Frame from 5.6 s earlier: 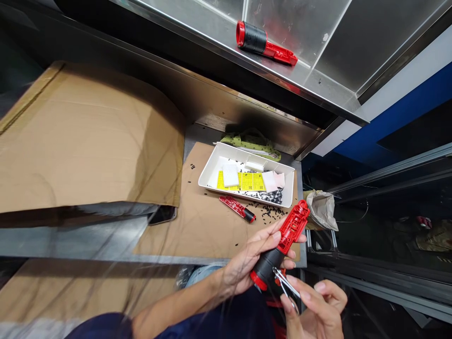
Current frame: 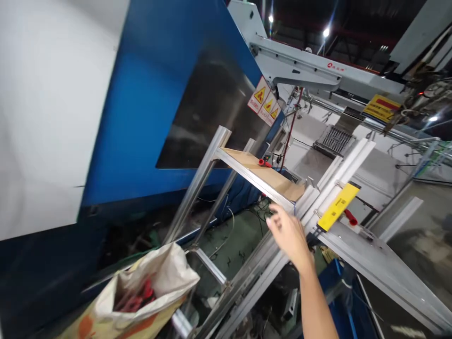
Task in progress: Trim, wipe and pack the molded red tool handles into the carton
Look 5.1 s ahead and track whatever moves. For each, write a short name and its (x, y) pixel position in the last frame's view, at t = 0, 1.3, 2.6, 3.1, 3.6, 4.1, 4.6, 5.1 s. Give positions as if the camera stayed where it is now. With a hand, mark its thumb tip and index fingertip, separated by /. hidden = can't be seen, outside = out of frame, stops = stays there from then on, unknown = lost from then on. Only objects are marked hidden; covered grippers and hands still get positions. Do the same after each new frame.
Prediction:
red handle with black grip: (265, 164) outside hidden hidden hidden hidden hidden hidden
right hand: (269, 219)/(268, 209) (166, 325)/(161, 326) unknown

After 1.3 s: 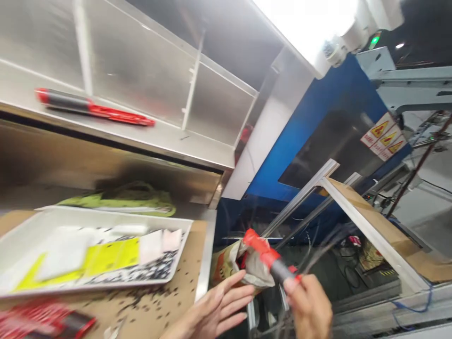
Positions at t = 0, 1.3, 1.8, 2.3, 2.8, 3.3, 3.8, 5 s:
red handle with black grip: (272, 260) outside outside outside outside outside (10, 295) outside
metal nail clippers: (113, 331) hidden hidden hidden hidden hidden hidden outside
left hand: (218, 291)/(241, 279) outside unknown
right hand: (289, 287)/(283, 285) outside outside outside outside outside outside outside

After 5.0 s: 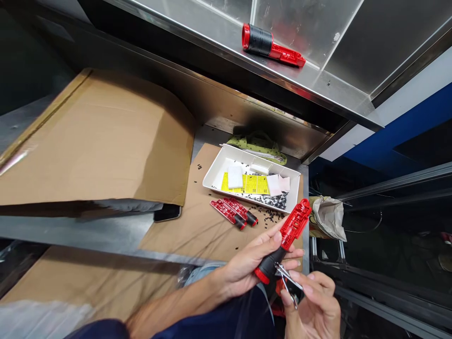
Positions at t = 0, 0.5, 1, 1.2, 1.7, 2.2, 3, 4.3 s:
metal nail clippers: (288, 281) (303, 289) (289, 285) (296, 291) (290, 287) (293, 288) (294, 286) (298, 286)
right hand: (283, 289)/(300, 293) (298, 297)/(315, 311) (283, 292)/(297, 303) (295, 299)/(309, 314) (283, 296)/(299, 306) (288, 297)/(304, 308) (288, 295)/(306, 304) (295, 296)/(313, 306)

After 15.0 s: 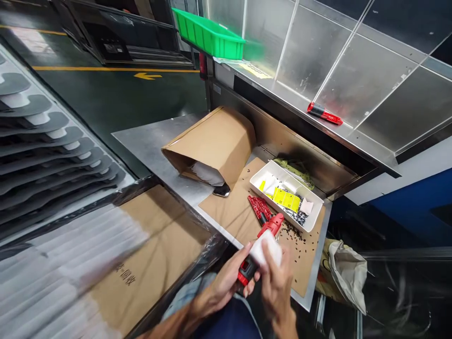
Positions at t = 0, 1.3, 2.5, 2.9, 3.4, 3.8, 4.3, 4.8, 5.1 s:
red handle with black grip: (260, 249) (260, 243) (255, 237) (259, 231) (260, 228) (261, 228) (263, 227) (267, 230) (270, 228)
pale pink wiping pad: (266, 250) (313, 233) (260, 244) (280, 219) (261, 237) (286, 214) (264, 240) (290, 219) (278, 231)
left hand: (254, 243)/(264, 255) (250, 248)/(273, 247) (254, 239)/(264, 238) (254, 236)/(263, 235) (253, 230)/(259, 237) (257, 236)/(268, 232) (258, 229)/(262, 239) (265, 228)/(271, 229) (266, 231)/(270, 228)
right hand: (271, 256)/(268, 235) (311, 246)/(316, 226) (269, 240)/(269, 223) (270, 235)/(265, 223) (269, 230)/(263, 219) (277, 227)/(272, 216) (274, 235)/(268, 224) (291, 225)/(287, 213) (286, 230)/(281, 220)

